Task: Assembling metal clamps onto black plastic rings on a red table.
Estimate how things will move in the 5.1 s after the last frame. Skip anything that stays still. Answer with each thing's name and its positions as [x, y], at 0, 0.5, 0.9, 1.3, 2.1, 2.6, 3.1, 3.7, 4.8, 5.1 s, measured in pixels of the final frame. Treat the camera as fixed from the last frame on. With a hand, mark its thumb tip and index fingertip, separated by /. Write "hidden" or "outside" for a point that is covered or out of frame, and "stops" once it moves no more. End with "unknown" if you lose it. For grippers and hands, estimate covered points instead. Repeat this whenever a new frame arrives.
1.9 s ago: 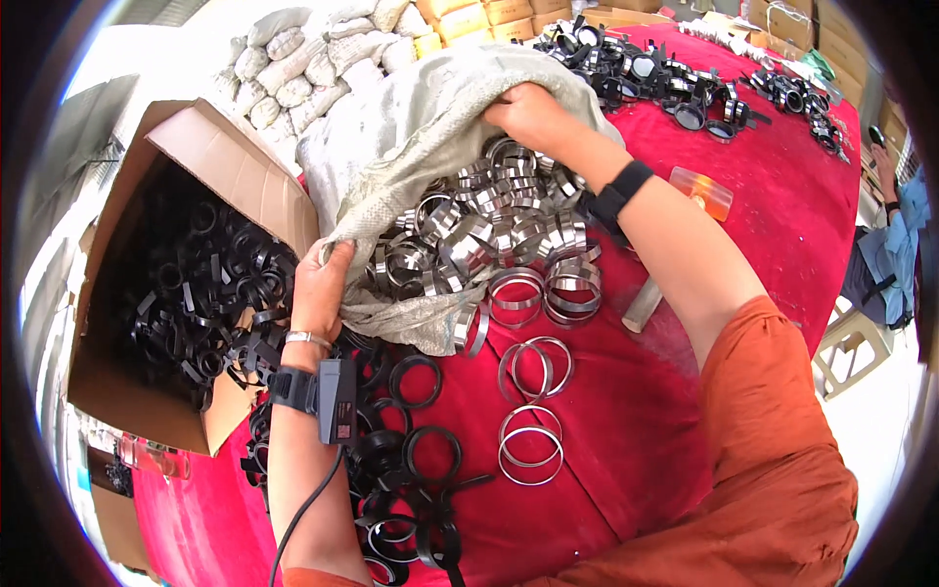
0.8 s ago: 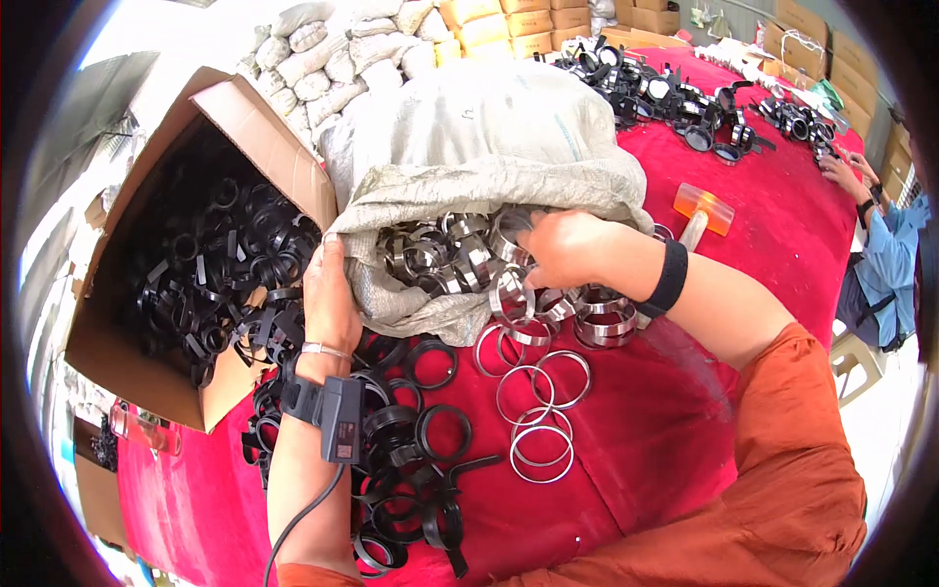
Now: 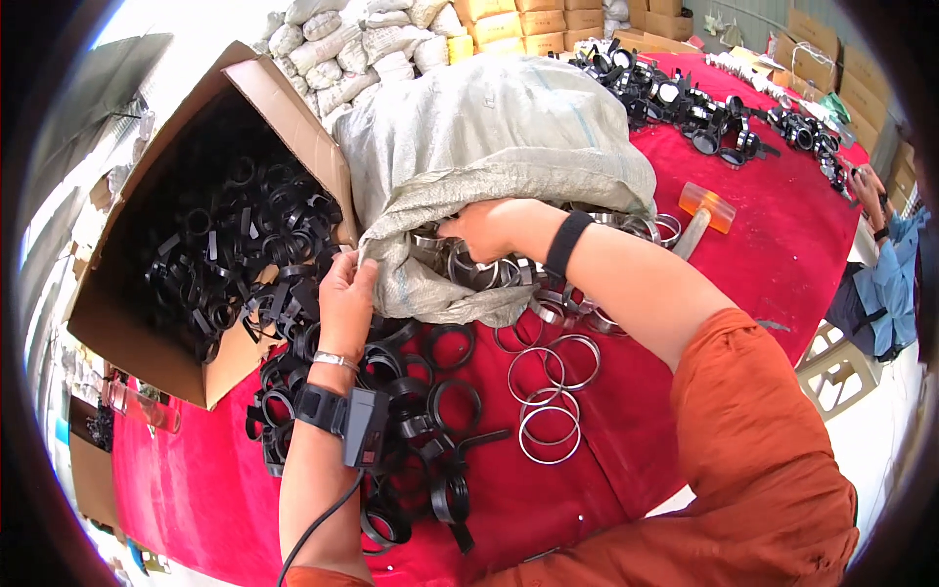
heap of shiny metal rings: [536, 264] [553, 254] [545, 280] [576, 262] [562, 282] [565, 274] stops
orange-headed mallet: [697, 225] [697, 225] [697, 225] [697, 225] [697, 225] [700, 222] [721, 259] stops
shiny metal clamp ring: [549, 434] [549, 434] [549, 434] [549, 434] [549, 434] [549, 434] [549, 434] [549, 434] [506, 508] [486, 533]
left hand: [369, 260]/[374, 250] [497, 326]/[482, 288] [439, 320]/[415, 311] [399, 400]/[383, 370] [357, 555]/[356, 530] outside/[375, 579] [418, 585]/[411, 568] outside/[433, 573] [458, 559]/[456, 526] [433, 575]/[444, 557]
right hand: [481, 251]/[446, 234] [550, 229]/[522, 201] [537, 297]/[504, 263] [577, 158]/[583, 146] [607, 239]/[597, 227] [653, 230]/[657, 207] [667, 289]/[674, 268] [662, 368]/[657, 334] [553, 509]/[536, 526] [520, 532]/[502, 547]

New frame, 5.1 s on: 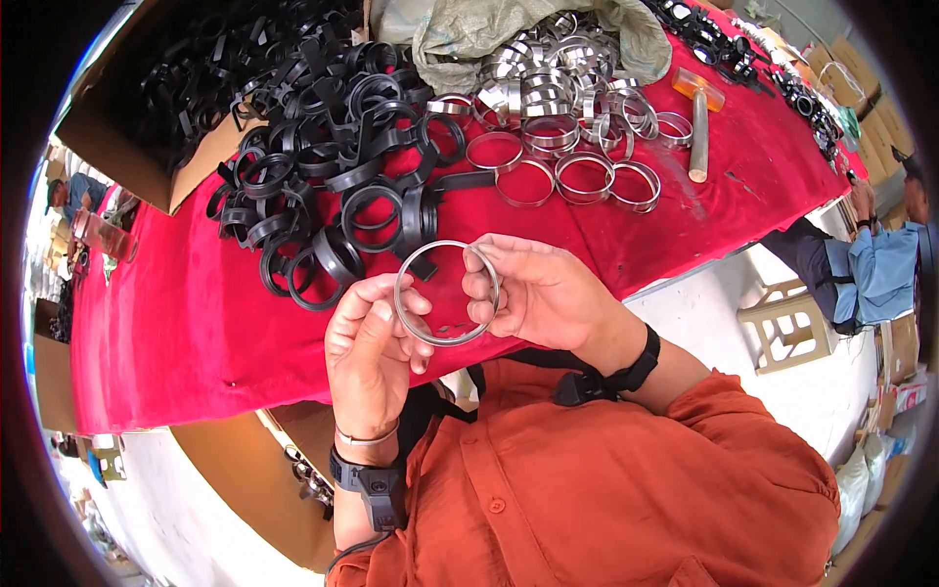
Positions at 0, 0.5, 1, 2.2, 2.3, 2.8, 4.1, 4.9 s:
shiny metal clamp ring: [446, 292] [499, 268] [503, 277] [472, 266] [460, 266] [434, 272] [464, 363] [440, 350]
black plastic ring with tab: [337, 254] [337, 254] [340, 246] [451, 280] [444, 279] [429, 277] [467, 367] [443, 352]
left hand: [383, 297]/[400, 277] [299, 306]/[296, 305] [387, 263]/[356, 272] [444, 331]/[425, 303] [446, 327]/[421, 304] [430, 314]/[405, 306] [382, 353]/[403, 364] [442, 372]/[395, 326]
right hand: [497, 242]/[474, 259] [530, 281]/[523, 289] [533, 289]/[527, 293] [500, 305]/[499, 298] [483, 311]/[484, 303] [463, 322]/[464, 318] [475, 291]/[457, 292] [481, 331]/[431, 246]

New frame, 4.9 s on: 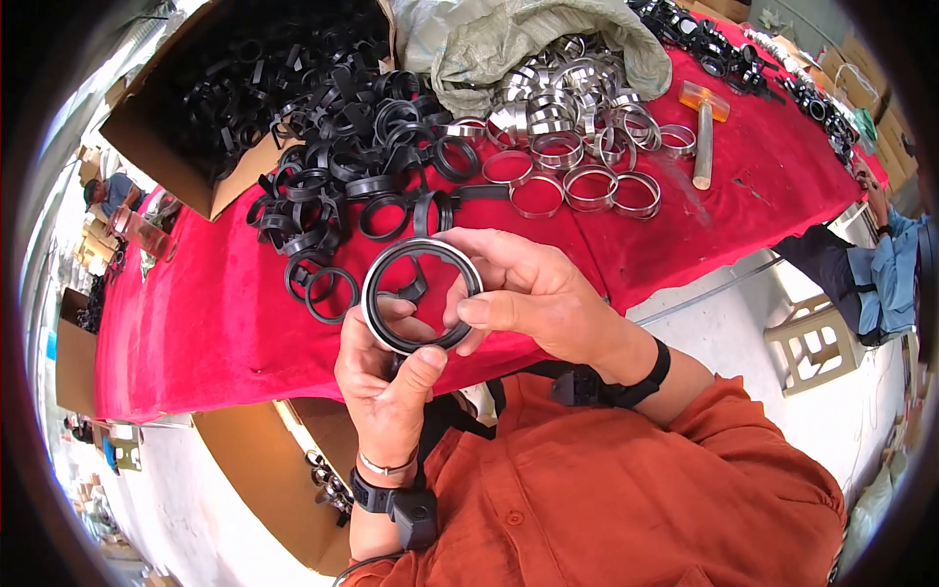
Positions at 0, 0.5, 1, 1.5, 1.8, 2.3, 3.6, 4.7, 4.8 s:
shiny metal clamp ring: [421, 296] [436, 298] [417, 278] [205, 293] [226, 286] stops
shiny metal clamp ring: [536, 195] [536, 195] [536, 195] [536, 195] [536, 195] [536, 195] [453, 301] [444, 316] [445, 324]
black plastic ring with tab: [421, 296] [436, 298] [416, 278] [205, 293] [226, 288] stops
black plastic ring with tab: [372, 318] [372, 318] [372, 318] [372, 318] [384, 310] [441, 295] [375, 265] [355, 289] [354, 290]
left hand: [438, 343]/[403, 305] [410, 329]/[412, 291] [393, 314]/[393, 280] [207, 308]/[188, 303] [267, 296]/[267, 291] [437, 336]/[438, 290] [399, 317]/[400, 300] [409, 336]/[382, 302] [400, 338]/[380, 305]
right hand: [470, 304]/[434, 237] [485, 256]/[455, 249] [468, 273]/[437, 222] [489, 292]/[482, 266] [431, 278]/[418, 257] [449, 296]/[434, 303] [495, 265]/[488, 282] [480, 290]/[469, 292] [469, 302]/[464, 300]

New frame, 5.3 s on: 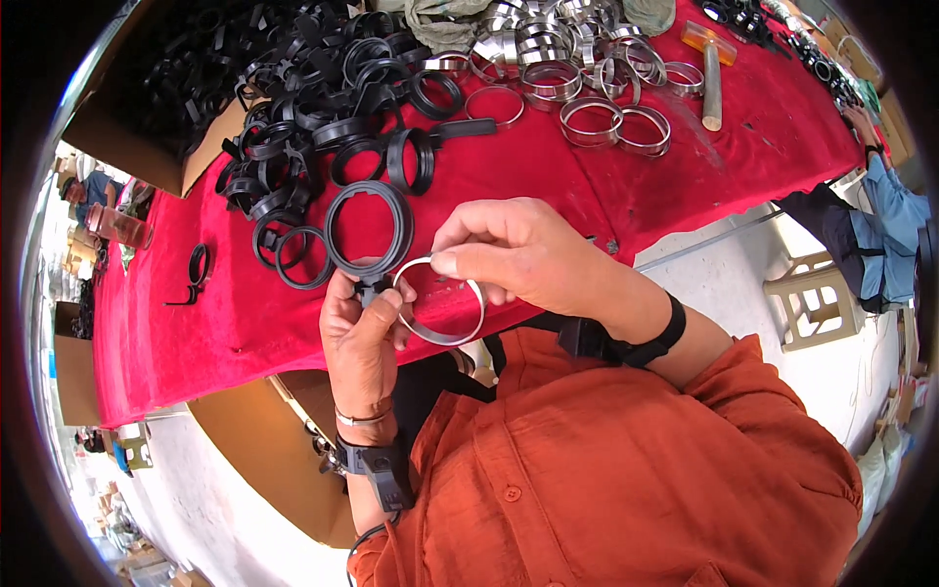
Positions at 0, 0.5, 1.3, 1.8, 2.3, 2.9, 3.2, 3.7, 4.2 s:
shiny metal clamp ring: [437, 301] [437, 252] [416, 247] [410, 268] [399, 267] [289, 267] [198, 249] [189, 245] [185, 253]
shiny metal clamp ring: [494, 106] [494, 106] [494, 106] [494, 106] [494, 106] [494, 106] [494, 106] [496, 105] [457, 157]
black plastic ring with tab: [367, 227] [357, 225] [411, 250] [412, 268] [401, 267] [293, 265] [199, 249] [189, 245] [185, 253]
left hand: [389, 291]/[375, 261] [395, 278]/[380, 263] [415, 298]/[417, 293] [376, 298]/[413, 302] [355, 298]/[403, 300] [299, 301]/[297, 309] [204, 268]/[196, 276] [197, 250]/[176, 242] [381, 235]/[381, 198]
right hand: [445, 265]/[442, 254] [456, 299]/[458, 293] [451, 292]/[444, 286] [435, 211]/[443, 206] [436, 227]/[418, 227] [483, 215]/[459, 205] [580, 164]/[566, 156] [517, 138]/[510, 120] [510, 121]/[497, 141]

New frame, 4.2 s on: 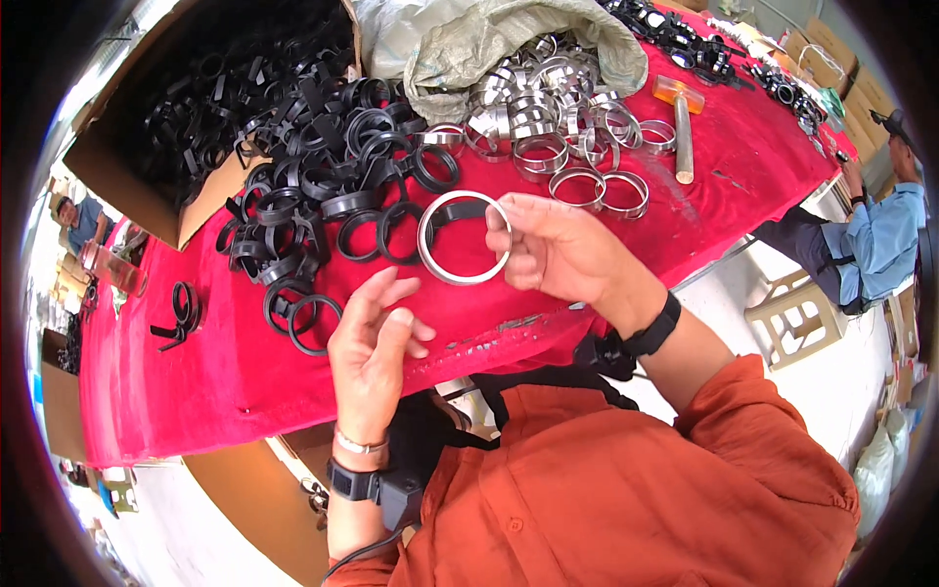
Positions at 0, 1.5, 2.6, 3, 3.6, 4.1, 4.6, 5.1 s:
shiny metal clamp ring: [465, 236] [533, 233] [493, 259] [431, 298] [405, 321] [408, 329] [424, 365] [433, 383]
black plastic ring with tab: [402, 232] [350, 316] [391, 274] [392, 323] [403, 326] [403, 330] [425, 363] [433, 380]
left hand: [397, 308]/[393, 272] [444, 314]/[436, 306] [420, 332]/[415, 297] [384, 374]/[359, 332] [420, 376]/[403, 366] [406, 374]/[406, 367] [368, 387]/[409, 388] [383, 380]/[416, 379]
right hand: [511, 202]/[501, 221] [557, 244]/[550, 247] [517, 281]/[517, 275] [456, 314]/[461, 305] [432, 357]/[435, 348] [440, 375]/[436, 371] [428, 317]/[432, 331] [435, 338]/[426, 338]

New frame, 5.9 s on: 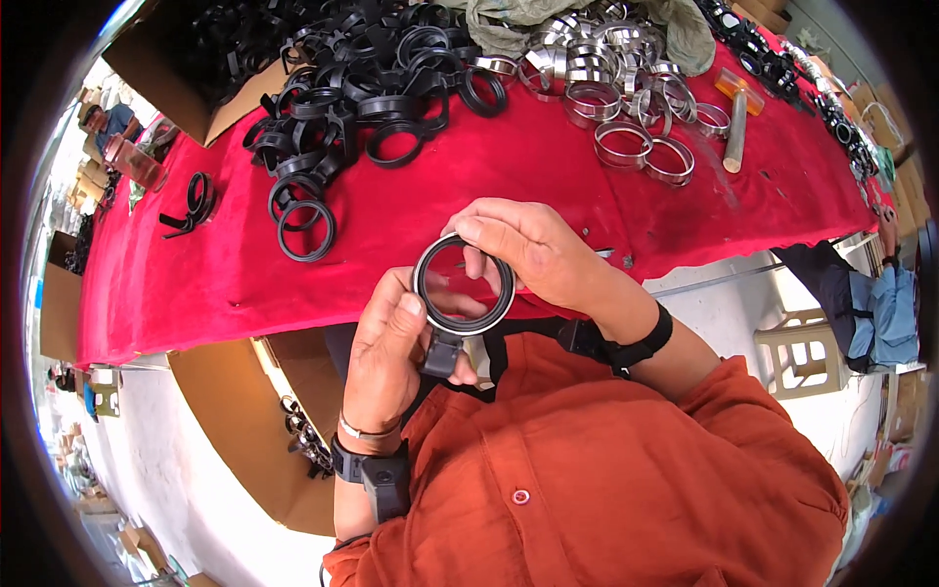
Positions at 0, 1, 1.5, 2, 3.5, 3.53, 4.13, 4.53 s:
shiny metal clamp ring: [464, 283] [485, 250] [452, 269] [449, 282] [437, 296] [436, 299] [314, 245] [212, 207]
black plastic ring with tab: [464, 285] [403, 264] [433, 269] [444, 282] [437, 297] [436, 300] [314, 247] [212, 207]
left hand: [404, 283]/[444, 284] [405, 303]/[407, 300] [447, 311]/[448, 307] [423, 309]/[432, 315] [403, 324]/[417, 293] [402, 326]/[416, 295] [281, 273]/[307, 266] [218, 234]/[208, 217]
right hand: [466, 226]/[462, 247] [494, 233]/[497, 251] [451, 270]/[464, 284] [461, 238]/[471, 254] [466, 244]/[451, 259] [466, 244]/[451, 260] [469, 258]/[445, 244] [633, 195]/[628, 180]

